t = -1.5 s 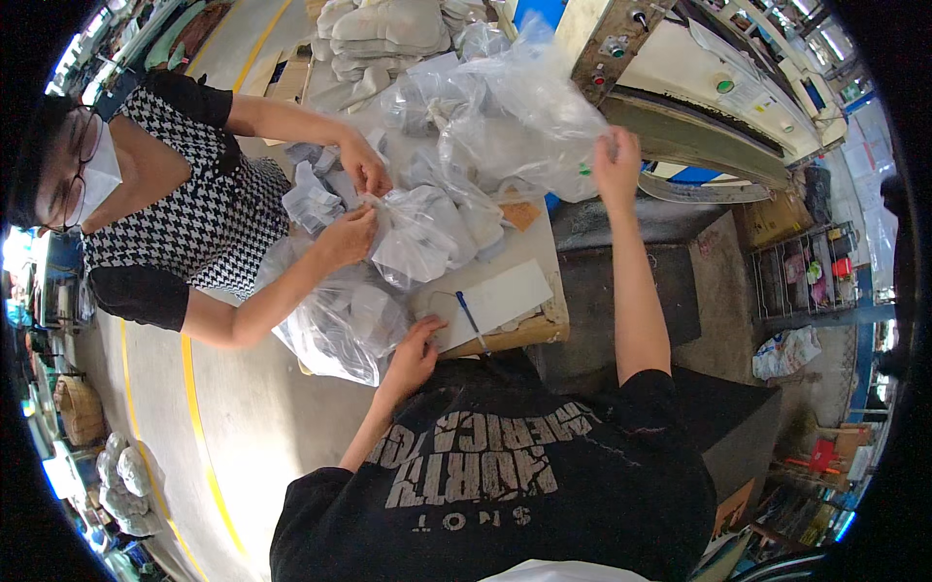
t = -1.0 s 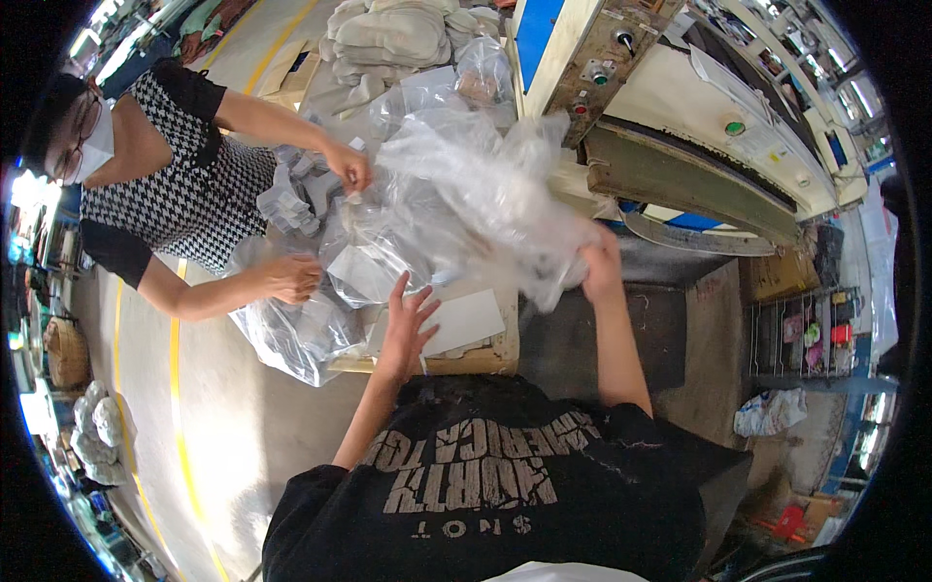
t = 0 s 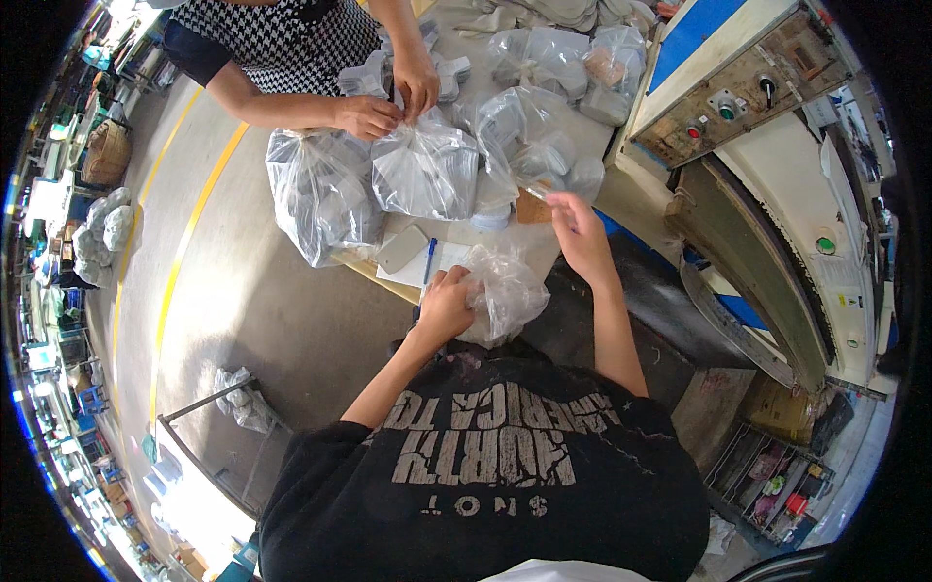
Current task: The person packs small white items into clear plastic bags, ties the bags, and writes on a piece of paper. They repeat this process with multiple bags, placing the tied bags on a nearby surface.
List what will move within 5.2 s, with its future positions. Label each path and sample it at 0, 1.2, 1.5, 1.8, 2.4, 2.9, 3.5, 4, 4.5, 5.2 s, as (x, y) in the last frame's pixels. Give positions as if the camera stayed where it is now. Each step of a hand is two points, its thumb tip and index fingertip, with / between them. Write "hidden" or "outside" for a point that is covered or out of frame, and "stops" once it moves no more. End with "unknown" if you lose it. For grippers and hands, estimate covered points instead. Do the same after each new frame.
crumpled clear plastic bag: (502, 295) (501, 289) (505, 286) (489, 282) stops
knotted clear bag with white paper label: (425, 170) (425, 170) (425, 170) (425, 170) (426, 168) (449, 145) (446, 121) (457, 125) (472, 140) (475, 159)
left hand: (467, 307)/(478, 287) (472, 305)/(477, 278) (477, 306)/(484, 277) (408, 227)/(403, 225) (405, 194)/(414, 189) (451, 218)/(429, 185) (507, 188)/(494, 131) (508, 181)/(528, 168) (405, 142)/(418, 159) (443, 197)/(426, 189)
right hand: (550, 213)/(548, 201) (522, 229)/(527, 192) (523, 231)/(527, 193) (520, 232)/(525, 192) (522, 233)/(525, 193) (520, 232)/(525, 192) (526, 228)/(528, 188) (524, 230)/(527, 189) (524, 231)/(526, 188) (517, 214)/(514, 206)

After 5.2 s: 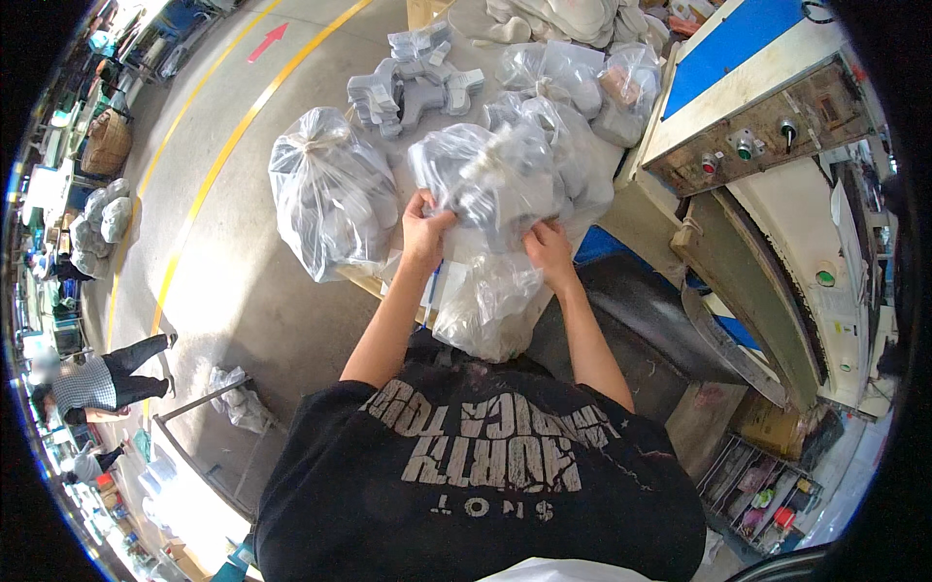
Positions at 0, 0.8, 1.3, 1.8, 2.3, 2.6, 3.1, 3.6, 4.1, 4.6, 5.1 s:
knotted clear bag with white paper label: (488, 180) (519, 213) (510, 260) (500, 258) (500, 269) (503, 271) (507, 271) (502, 279) (494, 287) (500, 326) (452, 351)
left hand: (453, 215)/(435, 206) (422, 238)/(459, 205) (396, 244)/(441, 215) (391, 245)/(446, 219) (396, 245)/(443, 221) (393, 241)/(437, 219) (393, 240)/(438, 219) (394, 246)/(441, 226) (395, 238)/(443, 227) (407, 258)/(457, 275) (384, 261)/(434, 287)
right hand: (526, 234)/(523, 225) (553, 280)/(555, 245) (594, 324)/(599, 278) (571, 311)/(560, 292) (589, 344)/(561, 313) (592, 352)/(563, 321) (599, 350)/(573, 321) (582, 349)/(559, 324) (562, 361)/(543, 337) (575, 400)/(559, 362) (450, 462)/(457, 416)

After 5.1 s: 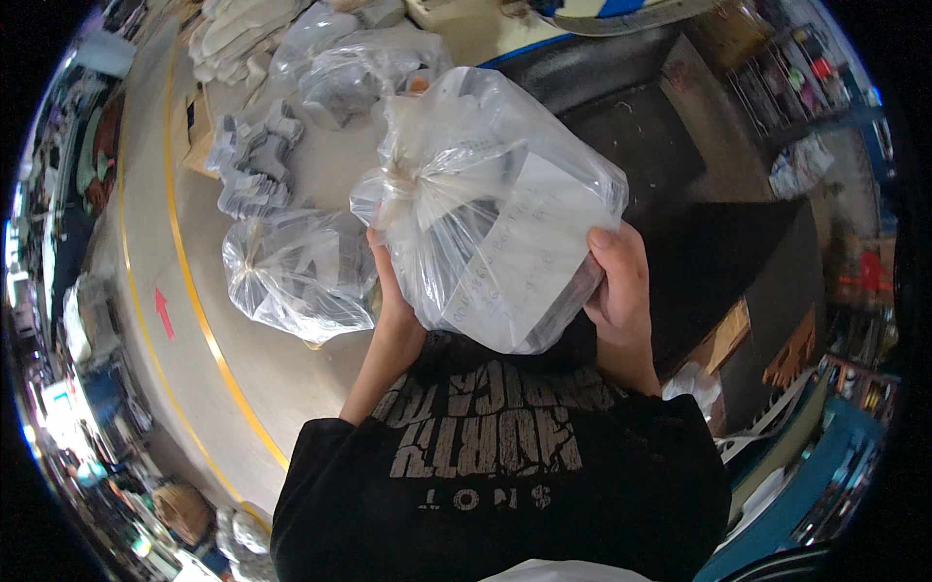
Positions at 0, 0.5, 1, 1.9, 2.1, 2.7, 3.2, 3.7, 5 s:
crumpled clear plastic bag: (394, 138) (394, 138) (431, 157) (325, 123) (284, 158) (299, 182) stops
knotted clear bag with white paper label: (492, 208) (548, 242) (742, 350) (726, 367) stops
blue pen: hidden hidden hidden (435, 221) (435, 221) (481, 224) (504, 237) (447, 225) (478, 265)
pale grey phone: hidden hidden hidden (405, 235) (405, 235) (398, 231) (410, 232) (405, 189) (399, 187)
left hand: (372, 220)/(425, 200) (473, 202)/(503, 208) (499, 202)/(517, 171) (282, 185)/(270, 152) (282, 215)/(277, 180) (418, 241)/(407, 206) (409, 219)/(387, 176) (411, 219)/(403, 178) (447, 275)/(455, 294)
right hand: (596, 233)/(552, 210) (649, 290)/(622, 269) (763, 400)/(754, 391) (605, 218)/(600, 215) (464, 221)/(473, 216) (492, 247)/(501, 240) (510, 256)/(517, 252) (469, 241)/(458, 212) (468, 251)/(484, 276)

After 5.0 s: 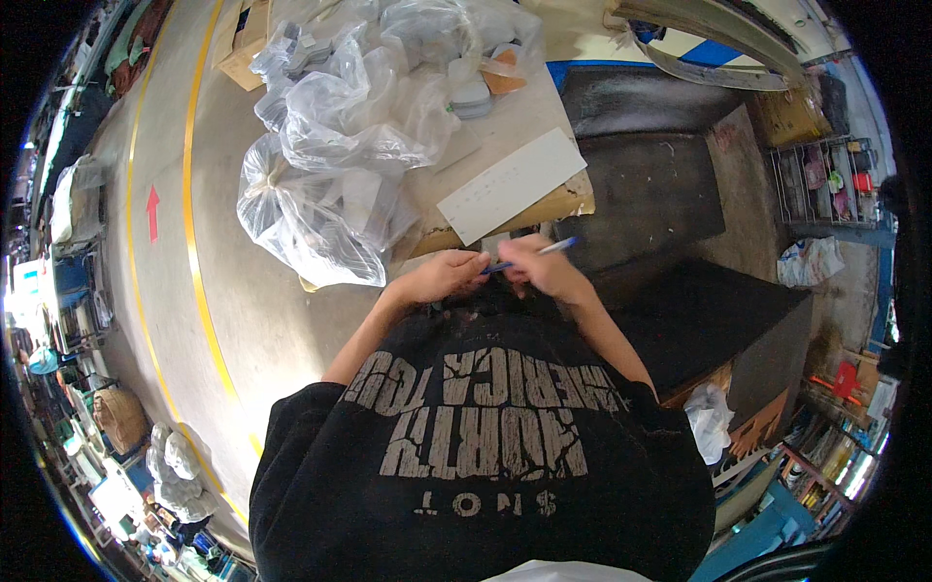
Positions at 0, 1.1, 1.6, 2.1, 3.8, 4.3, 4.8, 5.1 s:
blue pen: (530, 255) (495, 213) (489, 217) (517, 211) (478, 263) (476, 265) (462, 253) (490, 210)
left hand: (478, 254)/(477, 275) (444, 237)/(449, 234) (444, 236)/(448, 235) (437, 234)/(442, 230) (438, 252)/(441, 242) (437, 254)/(441, 242) (438, 253)/(442, 239) (436, 249)/(439, 221)
right hand: (512, 236)/(519, 267) (477, 187)/(478, 202) (470, 190)/(472, 201) (495, 184)/(493, 201) (474, 246)/(464, 252) (458, 246)/(451, 248) (430, 249)/(431, 247) (452, 234)/(453, 229)

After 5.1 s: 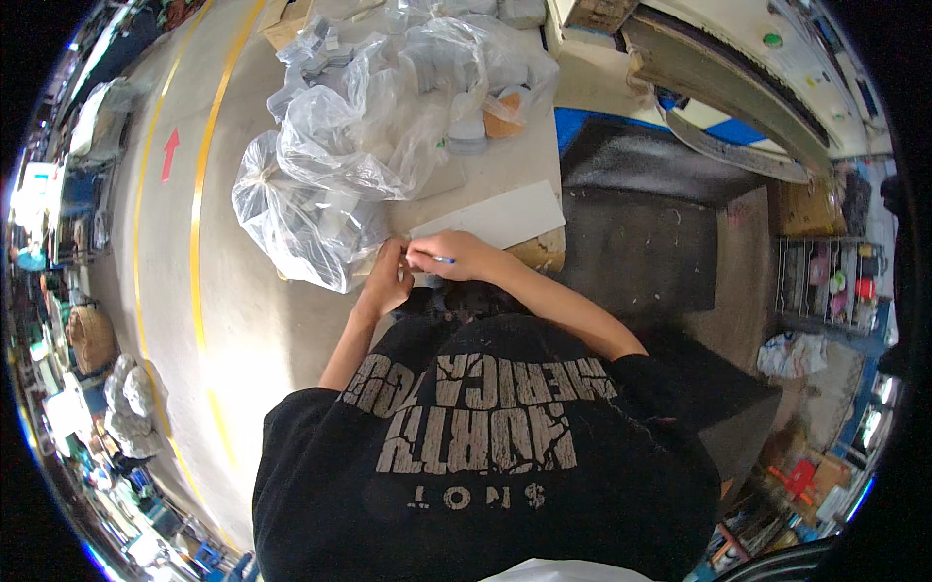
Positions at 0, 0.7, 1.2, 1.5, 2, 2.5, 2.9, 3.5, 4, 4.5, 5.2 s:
blue pen: (437, 258) (500, 190) (508, 191) stops
clear bag of pale pieces with brown card: (488, 84) (488, 84) (484, 76) (483, 80) (494, 62) (500, 86) (485, 112) (496, 99) (467, 99) (445, 125) (471, 120)
left hand: (404, 269)/(412, 245) (428, 251)/(426, 227) (473, 125)/(462, 101) (443, 102)/(440, 114) (335, 0)/(360, 21) (446, 85)/(426, 57) (443, 108)/(423, 72) (507, 98)/(471, 53) (541, 109)/(522, 115) (570, 102)/(537, 109) (487, 105)/(510, 123)
right hand: (415, 262)/(420, 257) (480, 177)/(482, 143) (534, 104)/(529, 105) (559, 102)/(553, 112) (640, 26)/(625, 26) (573, 80)/(573, 47) (490, 144)/(482, 115) (550, 103)/(550, 87) (531, 100)/(519, 87) (514, 140)/(503, 117) (512, 116)/(495, 102)

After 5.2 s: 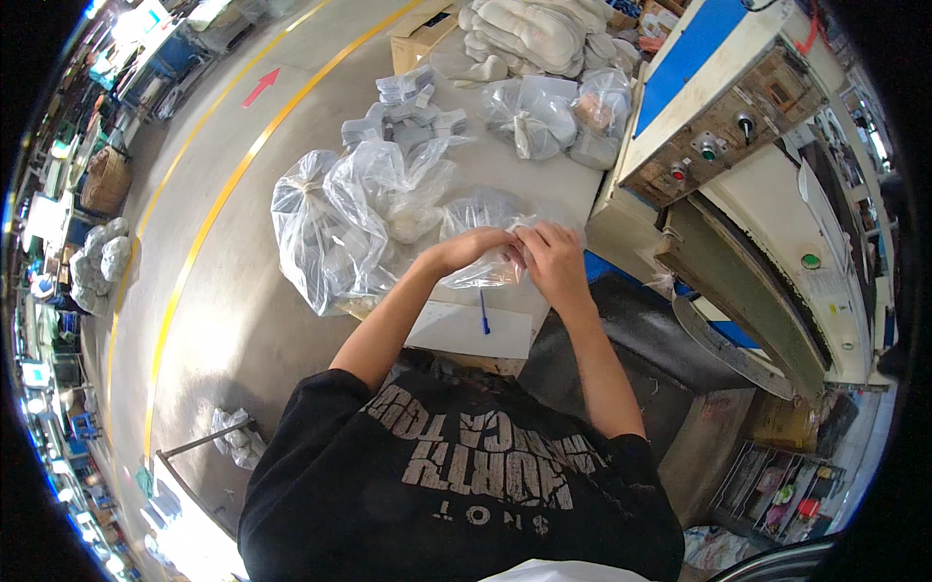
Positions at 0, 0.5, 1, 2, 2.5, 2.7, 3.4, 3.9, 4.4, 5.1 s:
clear bag of pale pieces with brown card: (492, 237) (503, 243) (504, 241) (506, 237) (511, 232) (512, 233) (513, 232) (511, 231) (512, 237) (502, 234)
left hand: (509, 232)/(522, 255) (468, 190)/(474, 189) (460, 208)/(463, 194) (528, 252)/(528, 207) (500, 251)/(505, 235) (500, 245)/(503, 239) (497, 246)/(496, 232) (507, 230)/(508, 240) (503, 226)/(499, 239) (422, 280)/(430, 268)
right hand: (526, 252)/(517, 233) (549, 245)/(555, 244) (567, 250)/(563, 265) (503, 249)/(501, 236) (511, 239)/(505, 251) (508, 247)/(506, 248) (510, 259)/(517, 248) (501, 272)/(510, 249) (504, 284)/(513, 276) (549, 176)/(534, 186)

